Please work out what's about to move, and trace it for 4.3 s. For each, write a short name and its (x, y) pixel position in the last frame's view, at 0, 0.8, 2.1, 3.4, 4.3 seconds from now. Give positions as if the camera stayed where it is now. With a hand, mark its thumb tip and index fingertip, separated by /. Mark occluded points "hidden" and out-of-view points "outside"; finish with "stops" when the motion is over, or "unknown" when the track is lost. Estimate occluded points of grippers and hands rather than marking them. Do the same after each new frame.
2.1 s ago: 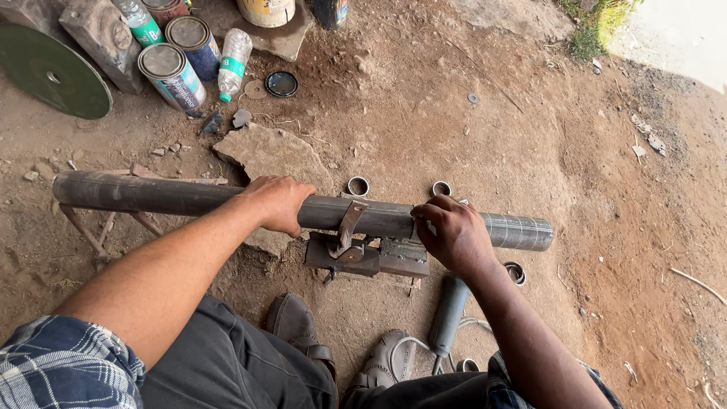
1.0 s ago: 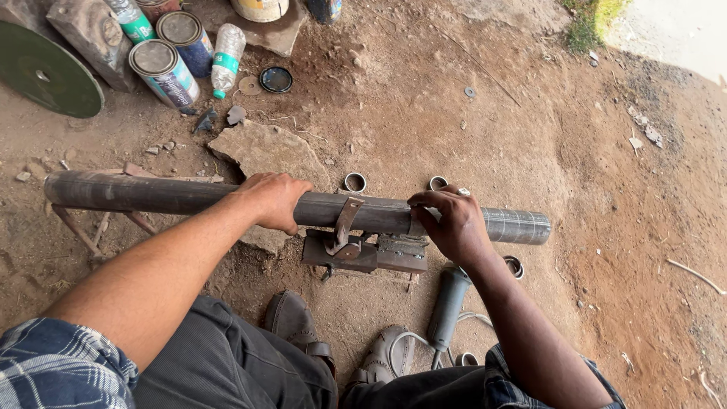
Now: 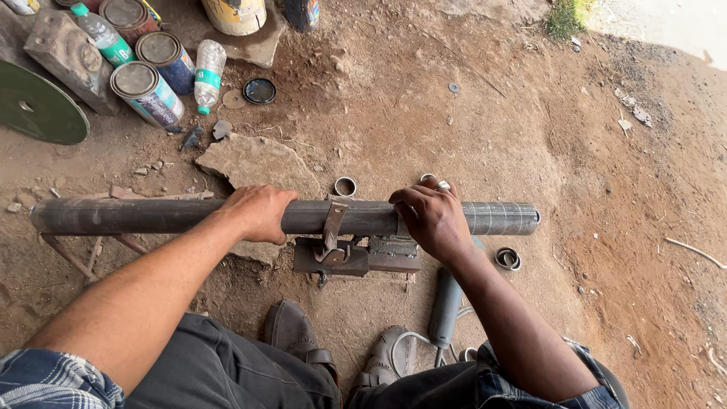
right hand: (398, 207)/(394, 201) (401, 201)/(399, 198) (403, 202)/(397, 185) (400, 209)/(394, 195) (396, 199)/(392, 189)

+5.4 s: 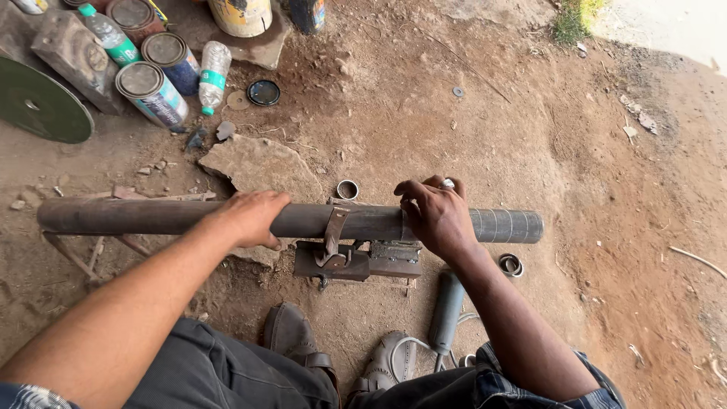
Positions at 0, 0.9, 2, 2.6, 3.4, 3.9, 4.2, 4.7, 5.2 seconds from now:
long dark steel pipe: (293, 220) (287, 216) (295, 214) (300, 216) (326, 217) (326, 221) stops
rusty metal guide sleeve: (408, 225) (402, 223) (395, 220) (399, 222) (424, 224) (435, 225) (435, 226) (437, 227) (441, 225)
left hand: (279, 249)/(285, 205) (277, 241)/(289, 197) (266, 233)/(285, 194) (279, 241)/(287, 200) (308, 242)/(317, 205) (317, 249)/(326, 207) (311, 253)/(320, 211) (314, 251)/(328, 209) (324, 246)/(335, 200)
right hand: (405, 202)/(400, 192) (398, 201)/(392, 189) (393, 199)/(385, 188) (397, 198)/(389, 187) (426, 203)/(422, 188) (412, 196)/(411, 190) (416, 200)/(417, 194) stops

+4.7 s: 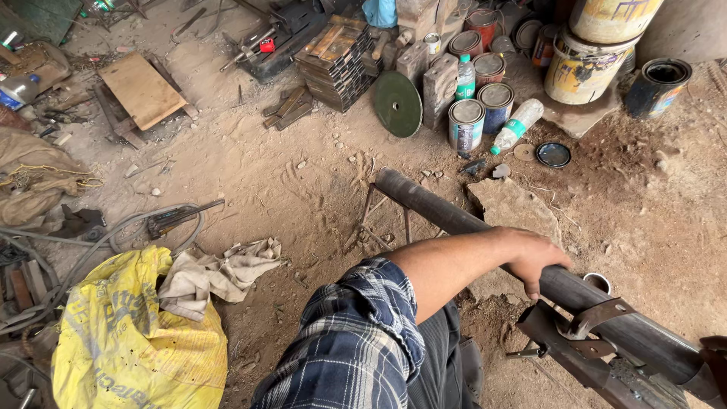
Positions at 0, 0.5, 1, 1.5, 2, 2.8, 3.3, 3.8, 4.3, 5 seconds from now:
long dark steel pipe: (559, 284) (562, 286) (564, 286) (565, 286) (565, 290) (566, 287) (565, 281) (595, 301) (547, 271) (545, 264)
rusty metal guide sleeve: (704, 379) (710, 381) (708, 379) (706, 376) hidden hidden hidden hidden (718, 369) (712, 357)
left hand: (534, 302)/(568, 274) (549, 304)/(583, 270) (546, 303)/(578, 271) (546, 303)/(574, 272) (547, 307)/(571, 277) (551, 304)/(576, 271) (550, 299)/(571, 268) (575, 315)/(603, 292) (541, 296)/(568, 264) (543, 288)/(567, 261)

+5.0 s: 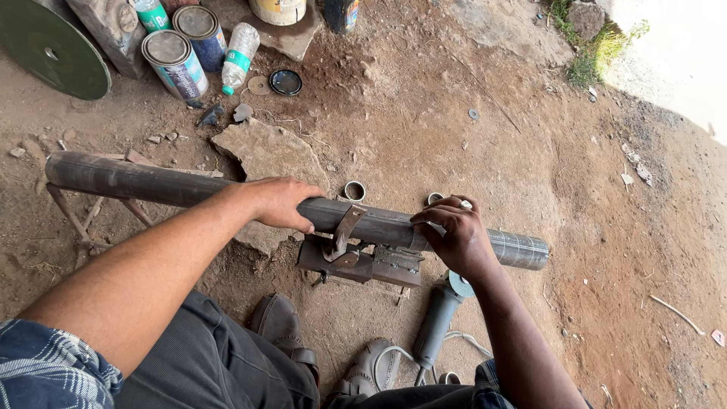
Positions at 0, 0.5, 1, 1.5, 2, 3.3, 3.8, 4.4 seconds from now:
long dark steel pipe: (304, 211) (307, 213) (308, 214) (306, 215) (305, 213) (324, 216) (318, 215) (340, 221)
left hand: (309, 235)/(322, 200) (311, 241)/(322, 202) (306, 242)/(316, 205) (309, 237)/(319, 198) (316, 229)/(323, 202) (304, 233)/(308, 198) (299, 234)/(304, 198) (308, 245)/(325, 205)
right hand: (418, 229)/(415, 221) (418, 222)/(417, 214) (417, 220)/(416, 213) (417, 221)/(415, 214) (415, 218)/(414, 212) (399, 267)/(398, 262) (380, 285)/(380, 277) (431, 261)/(439, 214)

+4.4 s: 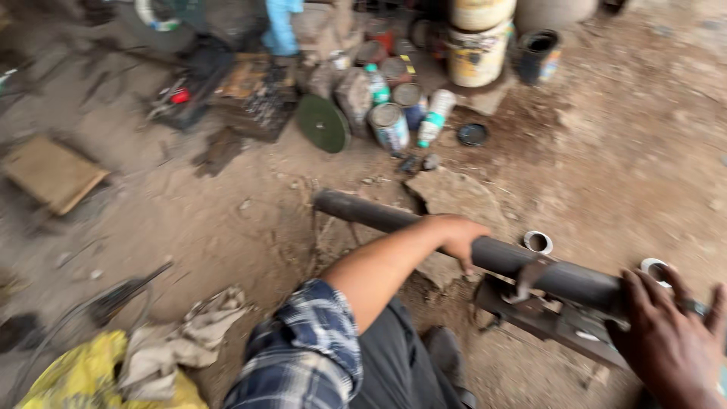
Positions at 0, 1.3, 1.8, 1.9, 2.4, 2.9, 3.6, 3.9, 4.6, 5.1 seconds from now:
long dark steel pipe: (500, 258) (498, 257) (497, 254) (493, 255) (509, 258) (470, 242) (464, 242) (463, 242) (469, 239) (469, 242)
rusty metal guide sleeve: hidden hidden hidden hidden hidden (601, 285) (611, 280) (619, 280) stops
left hand: (464, 275)/(486, 241) (471, 280)/(493, 244) (471, 279)/(491, 242) (469, 280)/(492, 243) (484, 265)/(502, 255) (450, 258)/(472, 228) (447, 256)/(471, 222) (445, 262)/(470, 225) (445, 267)/(463, 228) (448, 269)/(467, 230)
right hand: (611, 323)/(628, 270) (597, 318)/(605, 278) (597, 303)/(603, 275) (596, 300)/(602, 275) (628, 314)/(635, 302) (607, 292)/(605, 275) (604, 297)/(613, 251) outside outside (724, 305)/outside

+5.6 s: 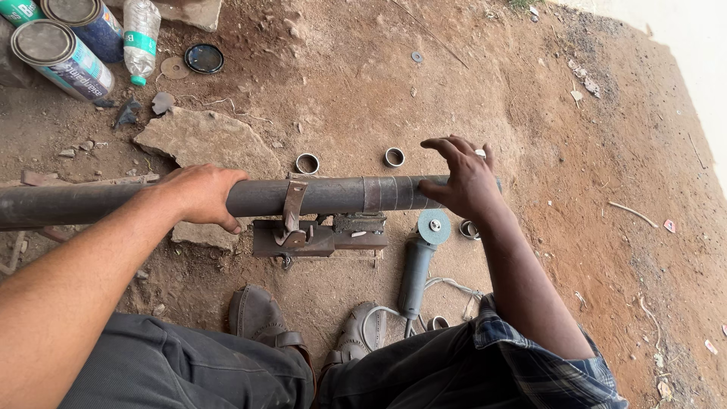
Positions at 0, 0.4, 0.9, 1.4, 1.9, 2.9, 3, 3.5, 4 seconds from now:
long dark steel pipe: (244, 199) (245, 199) (245, 201) (245, 202) (250, 200) (262, 199) (251, 198) (256, 198) (226, 207)
left hand: (238, 237)/(247, 186) (239, 238)/(246, 189) (240, 240)/(247, 192) (240, 241)/(248, 190) (239, 230)/(250, 182) (247, 220)/(256, 181) (244, 220)/(258, 180) (237, 219)/(253, 178) (209, 225)/(228, 185)
right hand: (424, 187)/(428, 142) (405, 189)/(412, 144) (391, 191)/(398, 147) (375, 215)/(370, 166) (375, 218)/(368, 178) (376, 219)/(372, 195) (378, 219)/(377, 195) (374, 209)/(373, 189) (354, 226)/(354, 198)

